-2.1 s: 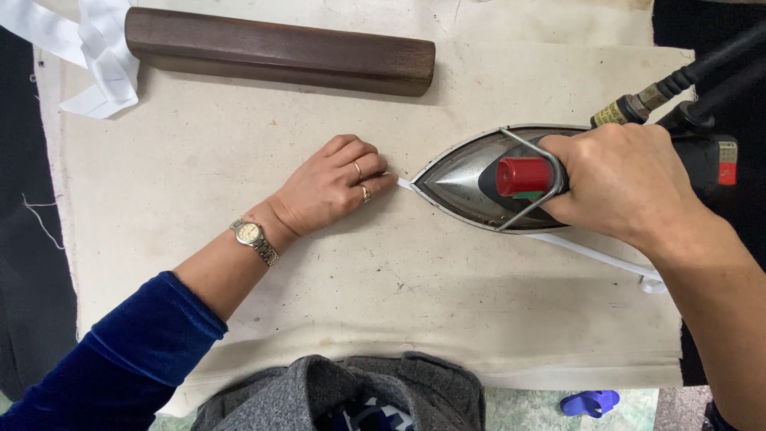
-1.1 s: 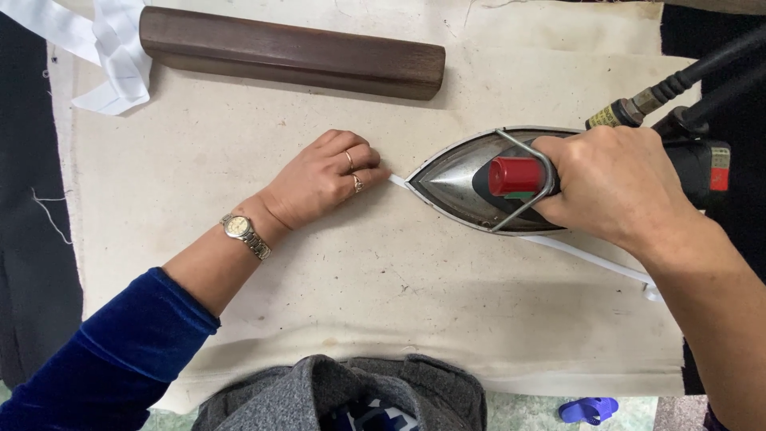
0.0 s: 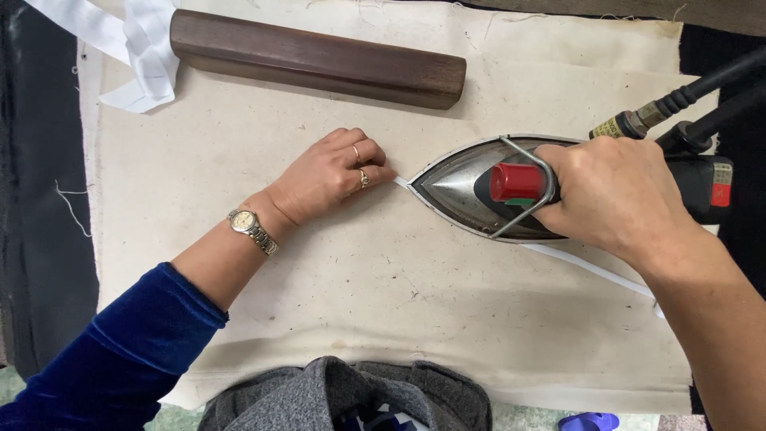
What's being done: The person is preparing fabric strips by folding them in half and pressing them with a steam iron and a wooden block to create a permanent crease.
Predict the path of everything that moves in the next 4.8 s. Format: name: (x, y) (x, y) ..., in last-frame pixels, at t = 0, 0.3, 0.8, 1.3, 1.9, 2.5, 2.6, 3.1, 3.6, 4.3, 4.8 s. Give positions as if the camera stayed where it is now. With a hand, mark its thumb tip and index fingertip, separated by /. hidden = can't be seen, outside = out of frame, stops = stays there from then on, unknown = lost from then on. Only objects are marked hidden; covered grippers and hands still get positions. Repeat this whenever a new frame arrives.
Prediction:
steam iron with red button: (551, 187) (549, 186) (539, 184) (538, 182) (537, 182) (510, 177) (502, 175) (495, 175) (516, 183) (530, 188) (553, 191)
dark wooden block: (318, 60) (318, 60) (318, 60) (318, 60) (318, 60) (319, 58) (319, 59) (252, 90) (243, 115) (266, 118) (291, 124)
narrow folded white strip: (553, 253) (551, 252) (541, 249) stops
left hand: (383, 171)/(393, 172) (383, 173)/(392, 173) (379, 175)/(391, 172) (374, 173)/(383, 169) (381, 181)/(383, 178) (341, 99)/(356, 54) (356, 94)/(369, 40) (316, 135)/(326, 72) (297, 168)/(317, 108) (318, 170)/(341, 113) (341, 179)/(364, 126)
right hand: (552, 200)/(564, 194) (554, 198)/(561, 192) (542, 189)/(549, 191) (536, 188)/(544, 187) (540, 190)/(546, 190) (503, 179)/(515, 169) (500, 178)/(510, 174) (495, 179)/(501, 175) (506, 191)/(526, 192) (525, 198)/(539, 197) (555, 203)/(556, 196)

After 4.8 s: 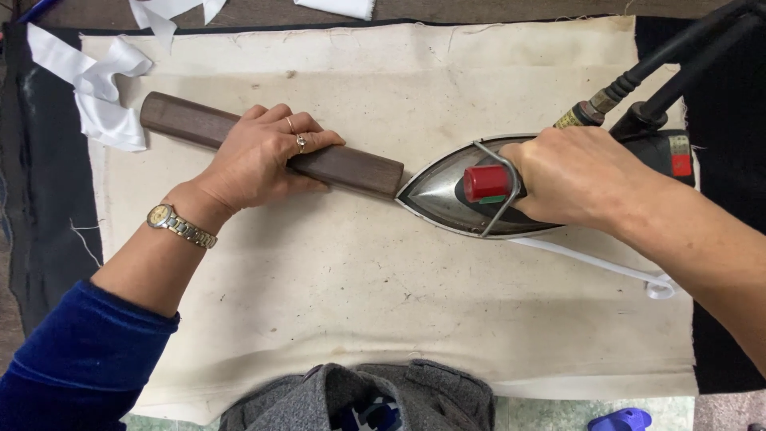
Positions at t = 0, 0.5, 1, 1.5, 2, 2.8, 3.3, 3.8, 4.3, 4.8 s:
steam iron with red button: (527, 183) (572, 186) (605, 193) (634, 193) (675, 170) (682, 169) (705, 179) stops
dark wooden block: (272, 145) (307, 154) (342, 164) (365, 169) (383, 177) (402, 165) (336, 94) stops
narrow folded white strip: (536, 244) (536, 244) (536, 244) (536, 244) (536, 244) (536, 244) (526, 240) (524, 242) (494, 235) (394, 174)
left hand: (325, 191)/(341, 140) (351, 198)/(375, 151) (384, 210)/(407, 164) (401, 219)/(429, 172) (417, 225)/(445, 182) (427, 205)/(463, 168) (436, 190)/(458, 167) (486, 250)/(502, 222) (515, 275)/(487, 244) (280, 151)/(277, 165)
right hand: (522, 193)/(524, 187) (550, 209)/(569, 194) (588, 211)/(607, 207) (627, 209)/(637, 210) (659, 156)/(673, 159) (690, 172)/(716, 121) (558, 274)/(561, 253) (562, 270)/(566, 260) (496, 245)/(496, 233) (511, 205)/(498, 193)

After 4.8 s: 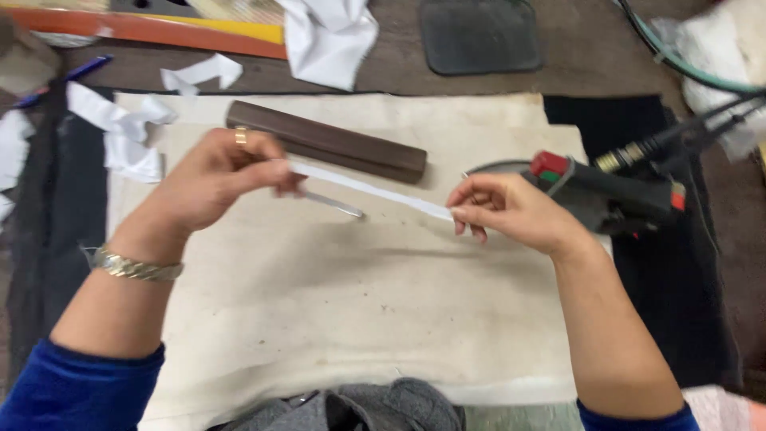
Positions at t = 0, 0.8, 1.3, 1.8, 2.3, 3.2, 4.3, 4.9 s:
dark wooden block: (327, 142) (346, 163) (334, 126) stops
narrow folded white strip: (371, 190) (90, 220) (57, 224) (70, 221) (147, 314) (203, 292) (210, 293) (210, 291)
wide white strip with blue line: (126, 132) (126, 132) (147, 131) (327, 210) stops
left hand: (293, 168)/(289, 179) (38, 216)/(66, 239) (148, 134)/(139, 139) (186, 246)/(178, 228) (307, 276)/(299, 278) (336, 261)/(335, 266) (333, 251)/(335, 253) (332, 249)/(331, 251)
right hand: (455, 214)/(446, 207) (348, 180)/(339, 146) (326, 146)/(313, 102) (357, 195)/(348, 182) (306, 267)/(294, 257) (366, 270)/(364, 267) (378, 262)/(377, 258) (376, 260)/(374, 259)

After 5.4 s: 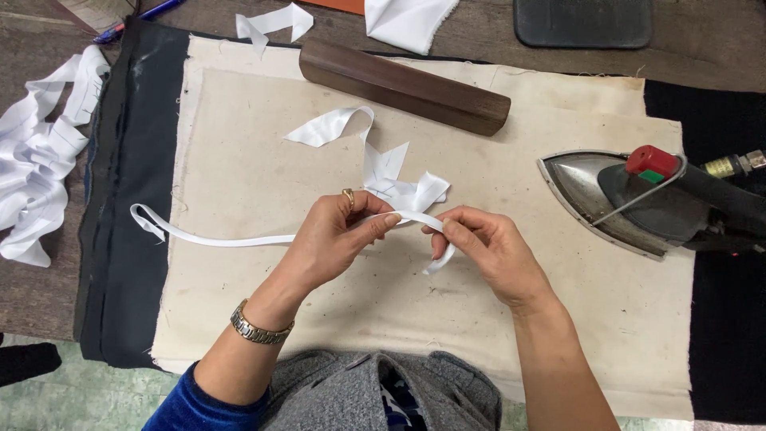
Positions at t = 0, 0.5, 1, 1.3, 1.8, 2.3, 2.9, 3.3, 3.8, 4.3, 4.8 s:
narrow folded white strip: (269, 241) (273, 242) (274, 243) (277, 242) (278, 243) (281, 245) (282, 246) (282, 246) (281, 246) (273, 245) (136, 99)
left hand: (397, 221)/(394, 223) (402, 229)/(398, 230) (403, 232)/(401, 231) (408, 232)/(404, 231) (409, 231)/(405, 230) (412, 232)/(409, 229) (410, 229)/(405, 228) (411, 224)/(406, 224) (406, 221)/(402, 221) (389, 217)/(386, 218) outside
right hand: (442, 223)/(426, 230) (422, 234)/(421, 230) (420, 234)/(419, 231) (417, 233)/(416, 229) (420, 228)/(419, 226) (417, 231)/(417, 231) (430, 230)/(426, 231) (427, 228)/(423, 227) (438, 228)/(434, 223) (434, 230)/(428, 220) (451, 190)/(438, 185)

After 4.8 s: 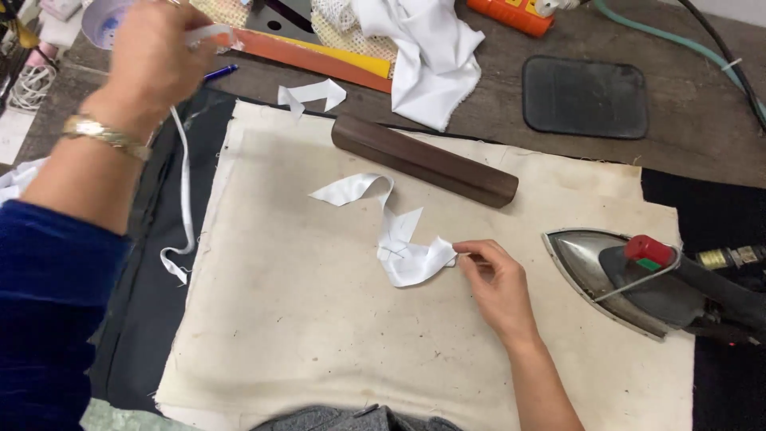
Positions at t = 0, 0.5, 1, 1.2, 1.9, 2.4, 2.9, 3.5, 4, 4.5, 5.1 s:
narrow folded white strip: (184, 150) (206, 103) stops
wide white strip with blue line: (396, 239) (404, 240) (374, 229) (373, 226) (359, 246) (384, 250) (355, 215) (363, 221) (370, 222) stops
left hand: (220, 44)/(209, 29) (375, 214)/(380, 209) (315, 216)/(315, 219) (298, 194)/(289, 196) (406, 316)/(434, 280) (352, 244)/(354, 236) (297, 180)/(275, 176) (472, 288)/(482, 273) (480, 284)/(484, 280) (486, 292)/(491, 288) (491, 291)/(491, 289)
right hand: (463, 258)/(451, 251) (455, 267)/(447, 258) (546, 293)/(521, 267) (509, 285)/(501, 278) (485, 337)/(481, 324) (508, 297)/(500, 290) (492, 293)/(485, 293) (522, 309)/(523, 305) (528, 310)/(524, 298) (525, 310)/(513, 295) (522, 311)/(513, 296)

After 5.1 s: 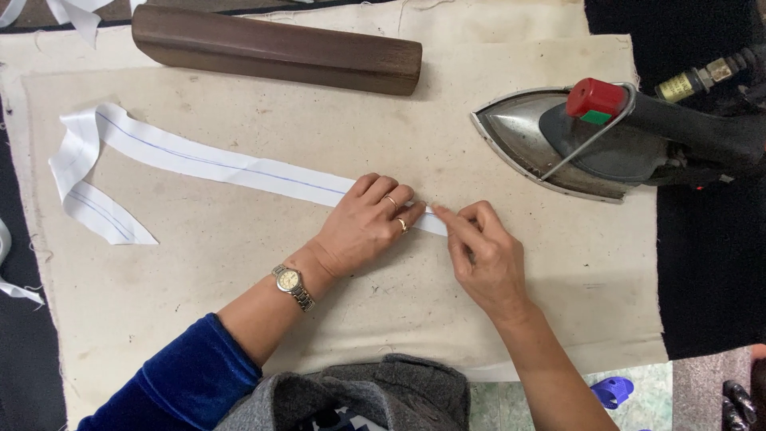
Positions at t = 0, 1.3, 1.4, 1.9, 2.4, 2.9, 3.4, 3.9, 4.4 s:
steam iron with red button: (601, 139) (601, 139) (601, 139) (601, 139) (601, 139) (601, 139) (599, 138) (567, 191) (558, 201)
left hand: (414, 212)/(415, 209) (410, 216)/(424, 210) (400, 206)/(415, 198) (390, 204)/(396, 204) (392, 230)/(393, 214) (402, 250)/(420, 212) (399, 257)/(416, 212) (400, 258)/(417, 212) (401, 257)/(409, 212)
right hand: (453, 226)/(439, 212) (451, 230)/(437, 218) (450, 229)/(436, 218) (453, 228)/(438, 217) (453, 231)/(437, 217) (452, 230)/(435, 215) (630, 148)/(627, 110) (576, 197)/(583, 196) (562, 213)/(576, 206)

